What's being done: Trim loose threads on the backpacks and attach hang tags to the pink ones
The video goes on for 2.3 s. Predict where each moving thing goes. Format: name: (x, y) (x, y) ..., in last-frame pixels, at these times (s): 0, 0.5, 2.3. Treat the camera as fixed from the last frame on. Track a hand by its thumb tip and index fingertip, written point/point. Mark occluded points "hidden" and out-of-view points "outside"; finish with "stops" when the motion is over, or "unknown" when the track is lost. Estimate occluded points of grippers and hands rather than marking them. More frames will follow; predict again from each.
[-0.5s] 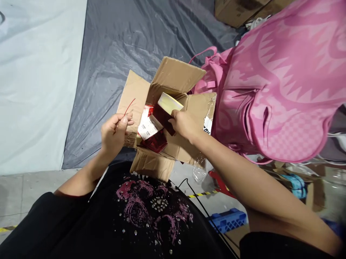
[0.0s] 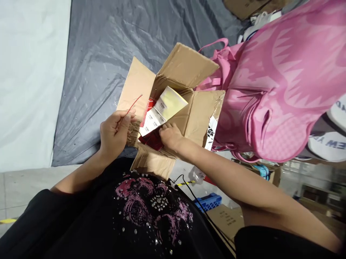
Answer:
open cardboard box: (167, 117) (165, 116) (144, 115)
thin red tag string: (134, 104) (133, 104) (116, 147)
left hand: (130, 115)/(134, 116) (129, 113)/(133, 114) (119, 149)/(118, 143)
right hand: (162, 133)/(160, 131) (175, 104)/(174, 99) (136, 109)/(137, 106)

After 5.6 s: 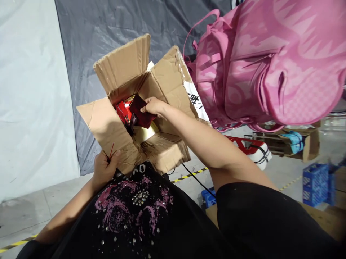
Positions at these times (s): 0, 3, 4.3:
open cardboard box: (142, 115) (153, 119) (153, 119)
red and black hang tag with barcode: hidden (138, 111) (179, 138)
thin red tag string: (112, 150) hidden (158, 125)
left hand: (119, 152)/(119, 149) (131, 116)/(133, 113) (169, 124)/(164, 132)
right hand: (139, 113)/(138, 110) (139, 116)/(139, 115) (193, 137)/(180, 135)

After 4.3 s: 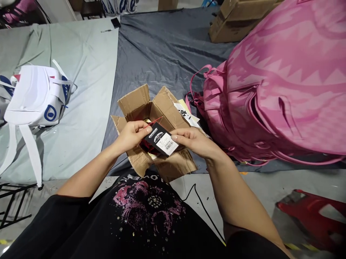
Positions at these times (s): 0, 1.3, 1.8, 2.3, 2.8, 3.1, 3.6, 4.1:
red and black hang tag with barcode: (162, 140) (161, 131) (154, 127) (132, 127) (119, 125) (127, 127) (138, 130) (127, 124)
thin red tag string: (147, 128) (152, 125) (152, 121) (129, 126) (116, 125) (125, 127) (137, 130) (125, 124)
left hand: (154, 129)/(151, 134) (149, 133)/(155, 137) (146, 129)/(150, 128) (115, 124)/(122, 127) (108, 126)/(109, 130) (119, 128)/(118, 132) (133, 131)/(133, 136) (120, 123)/(119, 127)
right hand: (169, 138)/(166, 139) (167, 130)/(164, 126) (162, 135)/(153, 128) (151, 126)/(154, 123) (148, 133)/(151, 133) (156, 130)/(155, 133) (164, 132)/(166, 129) (170, 130)/(172, 129)

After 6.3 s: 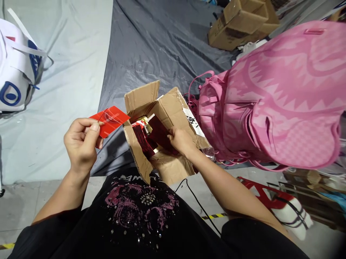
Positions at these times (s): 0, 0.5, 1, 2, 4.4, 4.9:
red and black hang tag with barcode: (110, 121) (118, 124) (121, 123) (149, 121) (234, 161) (233, 164)
dark red foil tag: (161, 134) (163, 132) (171, 130) (185, 157) (180, 172) (180, 170)
thin red tag string: (108, 119) (116, 122) (120, 122) hidden hidden hidden
left hand: (99, 124)/(98, 127) (108, 127)/(106, 129) (114, 129)/(111, 130) (164, 136)/(149, 130) (214, 154)/(208, 159) (204, 153)/(216, 162)
right hand: (169, 136)/(169, 136) (170, 137)/(175, 139) (177, 141)/(180, 142) (193, 172)/(190, 169) (198, 192)/(194, 189) (197, 191)/(201, 194)

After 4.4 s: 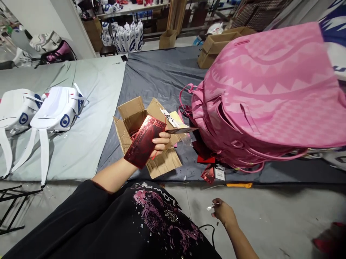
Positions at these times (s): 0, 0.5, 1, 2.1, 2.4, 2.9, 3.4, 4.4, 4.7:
red and black hang tag with barcode: (181, 130) (184, 134) (188, 141) (162, 117) (165, 111) (182, 124) (179, 125) (190, 165) (193, 179)
dark red foil tag: (145, 142) (147, 143) (149, 146) (188, 139) (189, 139) (190, 143) (186, 140) (200, 179) (186, 179)
thin red tag string: hidden hidden hidden hidden hidden hidden hidden (231, 183) (201, 180)
left hand: (165, 126)/(164, 132) (165, 131)/(169, 133) (168, 136)/(172, 139) (159, 136)/(169, 130) (172, 134)/(173, 129) (183, 144)/(184, 142) (183, 143)/(184, 143) (195, 161)/(198, 156) (195, 184)/(201, 183)
right hand: (216, 210)/(210, 205) (213, 207)/(217, 210) (213, 181)/(213, 185) (215, 137)/(215, 136) (205, 140)/(203, 138) (195, 145)/(192, 140) (187, 147)/(184, 137) (253, 184)/(246, 179) (205, 180)/(199, 178)

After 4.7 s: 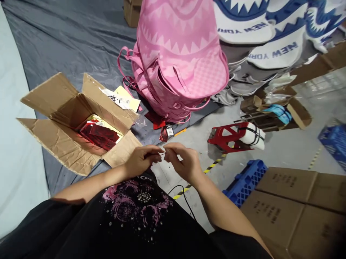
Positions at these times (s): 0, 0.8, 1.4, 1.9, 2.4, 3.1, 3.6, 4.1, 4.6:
red and black hang tag with barcode: (157, 153) (170, 119) (170, 114) (173, 118) (177, 123) (179, 119) (181, 118) (186, 116) (184, 117)
dark red foil tag: (151, 156) (170, 123) (169, 118) (177, 125) (187, 134) (182, 133) (184, 133) (187, 131) (184, 132)
thin red tag string: (163, 152) (174, 114) (172, 112) (184, 111) (180, 109) (185, 110) (186, 110) hidden hidden
left hand: (159, 157)/(163, 153) (167, 116)/(171, 114) (164, 113)/(166, 113) (174, 110)/(174, 115) (172, 113)/(169, 112) (176, 108)/(177, 106) (177, 108)/(179, 106) (181, 106)/(184, 104) (179, 107)/(182, 105)
right hand: (166, 151)/(161, 151) (177, 113)/(173, 106) (180, 113)/(175, 108) (194, 105)/(192, 106) (192, 108)/(191, 108) (192, 109)/(190, 110) stops

